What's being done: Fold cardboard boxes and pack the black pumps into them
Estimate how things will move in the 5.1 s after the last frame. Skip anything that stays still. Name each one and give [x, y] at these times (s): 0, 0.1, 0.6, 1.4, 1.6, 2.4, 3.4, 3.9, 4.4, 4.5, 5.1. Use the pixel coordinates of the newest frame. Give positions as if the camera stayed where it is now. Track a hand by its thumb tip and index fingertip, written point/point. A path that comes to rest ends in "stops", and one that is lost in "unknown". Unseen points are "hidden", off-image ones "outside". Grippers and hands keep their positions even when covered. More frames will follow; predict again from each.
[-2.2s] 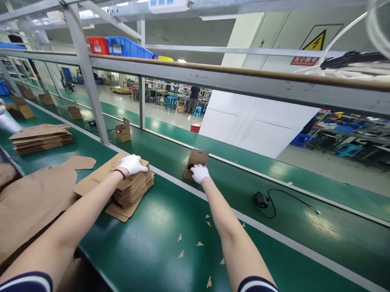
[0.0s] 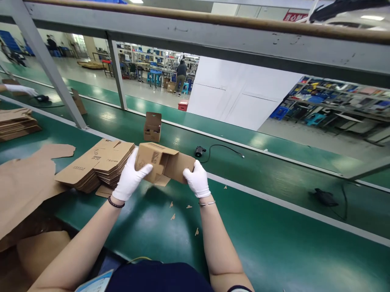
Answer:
brown cardboard box: [160, 164] [161, 165] [160, 173] [140, 187] [121, 194] [123, 190] [153, 173] [163, 167] stops
black pump with cable: [325, 197] [325, 197] [325, 197] [325, 197] [325, 197] [325, 197] [325, 197] [264, 201] [178, 207] [169, 198] [129, 195]
small cardboard scraps: [183, 213] [183, 213] [183, 213] [202, 170] [198, 159] stops
thin yellow wire: [140, 258] [140, 258] [140, 258] [140, 258] [140, 258] [150, 231] [196, 162] stops
left hand: [151, 164]/[141, 146] [159, 171]/[141, 145] [152, 164]/[153, 159] [128, 178]/[129, 168] [108, 182]/[106, 171] [107, 177]/[103, 167] unknown
right hand: [185, 168]/[185, 163] [185, 169]/[185, 168] [212, 191]/[222, 201] [196, 169]/[208, 162] [161, 208]/[160, 189] [151, 258]/[145, 239] [209, 196]/[204, 182] unknown

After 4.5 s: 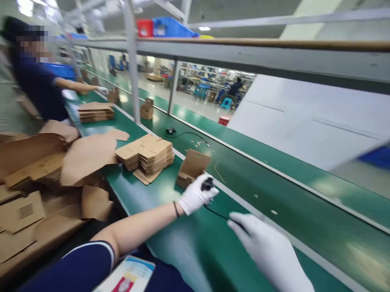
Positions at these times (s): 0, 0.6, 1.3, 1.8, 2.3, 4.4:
brown cardboard box: [192, 169] [192, 169] [192, 169] [192, 169] [196, 167] [181, 141]
brown cardboard box: hidden hidden hidden hidden [139, 145] [206, 181]
black pump with cable: [207, 184] [175, 177] [169, 169] [191, 161] hidden hidden
left hand: [221, 191]/[214, 179] [183, 174]/[183, 172] [178, 176]/[176, 167] [179, 148]/[176, 136] [170, 152]/[167, 145] [197, 163]/[200, 163]
right hand: [230, 221]/[224, 213] [191, 211]/[189, 210] [185, 200]/[180, 193] [195, 165]/[193, 161] [197, 179]/[195, 177] [200, 170]/[196, 166]

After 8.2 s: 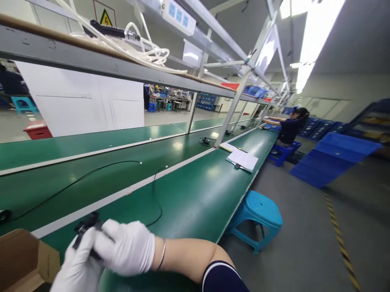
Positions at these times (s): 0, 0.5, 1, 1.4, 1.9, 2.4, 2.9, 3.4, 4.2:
brown cardboard box: [26, 261] [26, 261] [26, 261] [26, 261] [26, 261] [26, 261] [26, 261] outside outside
black pump with cable: [89, 229] outside outside outside outside outside outside outside outside
right hand: [98, 249]/[92, 227] outside outside/[78, 281] outside [34, 279]/[33, 277] outside [7, 259]/[17, 255] outside outside

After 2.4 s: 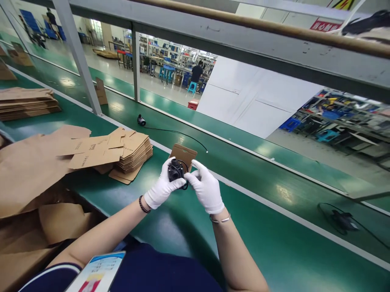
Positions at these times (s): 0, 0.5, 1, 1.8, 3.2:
brown cardboard box: [183, 158] [183, 158] [174, 159] [173, 158] [156, 113]
brown cardboard box: [94, 149] [94, 149] [94, 149] [94, 149] [176, 170]
black pump with cable: [177, 171] [177, 160] [169, 161] [165, 162] hidden
left hand: [184, 177]/[174, 157] [183, 163]/[172, 156] [166, 164]/[169, 165] [169, 170]/[168, 146] [169, 151]/[166, 150]
right hand: [187, 171]/[187, 163] [184, 159]/[183, 160] [171, 161]/[172, 159] [166, 162]/[165, 163] [201, 153]/[193, 147]

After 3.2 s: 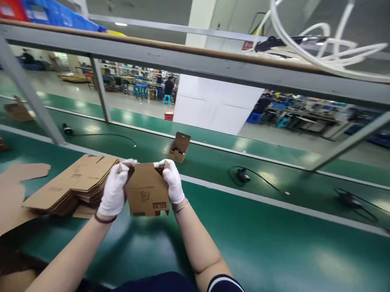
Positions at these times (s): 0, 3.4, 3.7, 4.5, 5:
brown cardboard box: [147, 190] [167, 186] stops
black pump with cable: [349, 200] [349, 200] [349, 200] [260, 165] [168, 241]
right hand: [162, 169]/[158, 163] [175, 181]/[176, 171] [231, 177]/[237, 173] [252, 167]/[247, 171] [196, 235]/[194, 221]

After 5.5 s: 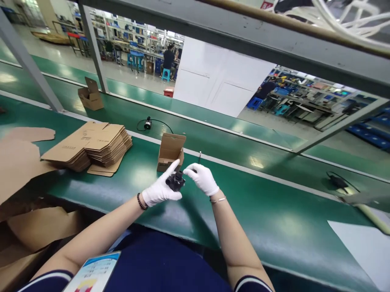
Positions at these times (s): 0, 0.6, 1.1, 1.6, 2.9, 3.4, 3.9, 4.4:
brown cardboard box: hidden hidden hidden [88, 136] [166, 141] [188, 147] [180, 134] [178, 136]
black pump with cable: [175, 181] [168, 157] [153, 142] [169, 141] [225, 110] stops
left hand: [182, 194]/[182, 165] [174, 179]/[166, 144] [160, 152]/[153, 143] [161, 159]/[161, 148] unknown
right hand: [185, 168]/[185, 171] [173, 159]/[175, 160] [170, 169]/[164, 167] [172, 146]/[167, 142] [167, 135]/[182, 110] [207, 133]/[199, 137] [187, 134]/[181, 128] [187, 139]/[181, 143]

